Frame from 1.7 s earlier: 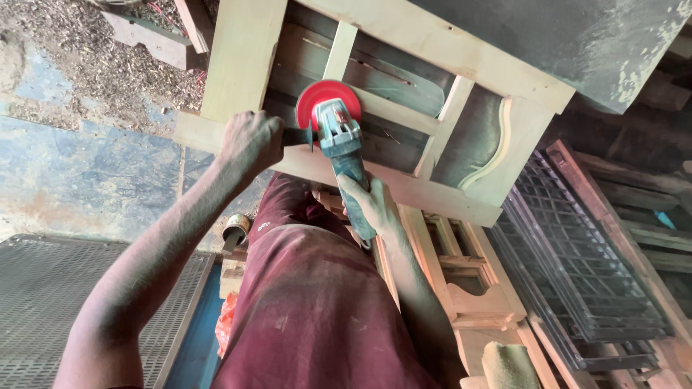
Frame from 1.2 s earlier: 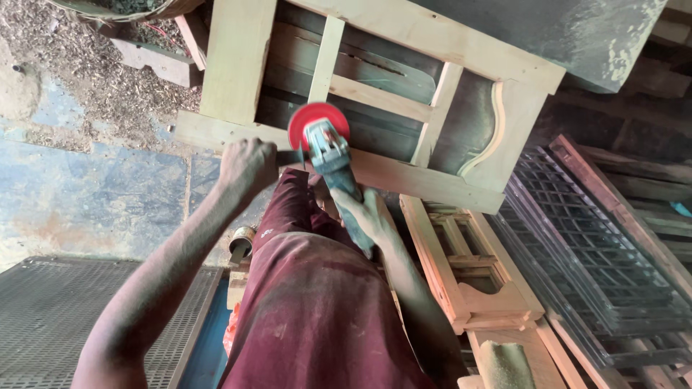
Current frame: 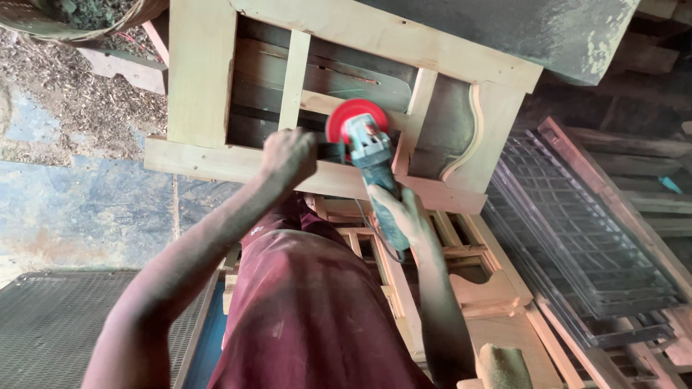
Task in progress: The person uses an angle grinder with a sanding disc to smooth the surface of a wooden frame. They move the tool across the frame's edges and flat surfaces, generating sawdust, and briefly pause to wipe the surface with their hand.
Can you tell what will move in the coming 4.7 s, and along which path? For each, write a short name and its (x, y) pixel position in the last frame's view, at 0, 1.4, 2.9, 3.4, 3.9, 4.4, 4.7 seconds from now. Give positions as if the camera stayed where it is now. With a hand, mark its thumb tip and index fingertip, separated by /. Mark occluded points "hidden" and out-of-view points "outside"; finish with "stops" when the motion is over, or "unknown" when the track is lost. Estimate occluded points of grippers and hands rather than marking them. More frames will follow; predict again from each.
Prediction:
angle grinder with red sanding disc: (372, 160) (429, 170) (433, 163) (361, 149) (460, 181) (507, 206) (526, 231)
left hand: (310, 145)/(306, 150) (372, 146)/(367, 150) (372, 142)/(369, 147) (295, 138)/(293, 146) (406, 158)/(411, 151) (437, 283)/(445, 282) (416, 283)/(418, 284)
right hand: (373, 191)/(375, 199) (428, 196)/(423, 205) (430, 186)/(424, 192) (366, 177)/(368, 178) (454, 207)/(447, 211) (477, 235)/(467, 224) (483, 256)/(477, 239)

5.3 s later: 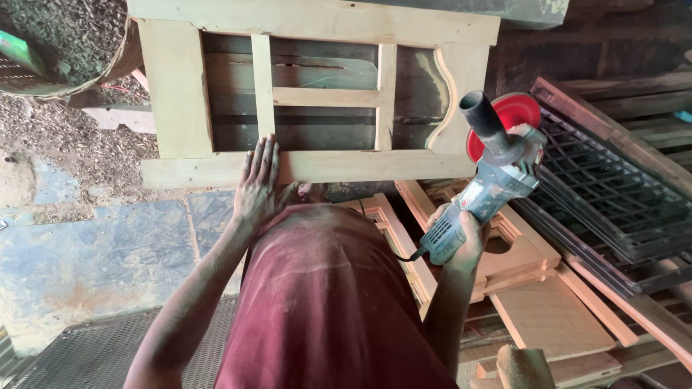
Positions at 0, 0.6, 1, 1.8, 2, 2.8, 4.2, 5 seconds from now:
angle grinder with red sanding disc: (501, 178) (527, 205) (556, 227) (603, 184) (606, 159) (492, 104) (393, 155) (422, 185)
left hand: (296, 183)/(273, 145) (379, 195)/(393, 160) (389, 173)/(399, 135) (412, 108)/(425, 67) (428, 77)/(424, 35) (293, 76)/(267, 34) (275, 134)/(263, 120) (265, 40)/(269, 58)
right hand: (467, 214)/(461, 197) (483, 236)/(479, 217) (505, 246)/(500, 230) (558, 207)/(555, 194) (564, 188)/(555, 175) (477, 149)/(464, 138) (372, 195)/(371, 191) (400, 228)/(398, 225)

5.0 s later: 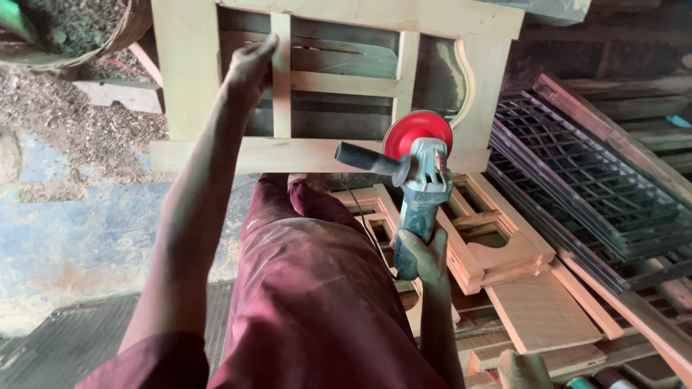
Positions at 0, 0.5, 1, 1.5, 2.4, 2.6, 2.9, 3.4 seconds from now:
angle grinder with red sanding disc: (426, 191) (435, 212) (450, 218) (485, 230) (545, 217) (546, 223) (543, 230) (517, 215)
left hand: (274, 37)/(276, 54) (280, 7)/(280, 17) (389, 79)/(383, 68) (437, 22)/(440, 37) (432, 143)/(426, 142) (431, 149)/(429, 138) (432, 149)/(429, 136) (420, 153)/(421, 131)
right hand: (404, 232)/(401, 228) (408, 247)/(408, 242) (418, 249)/(418, 241) (452, 255)/(447, 247) (516, 242)/(501, 238) (515, 247)/(501, 242) (511, 253)/(497, 249) (491, 246)/(484, 243)

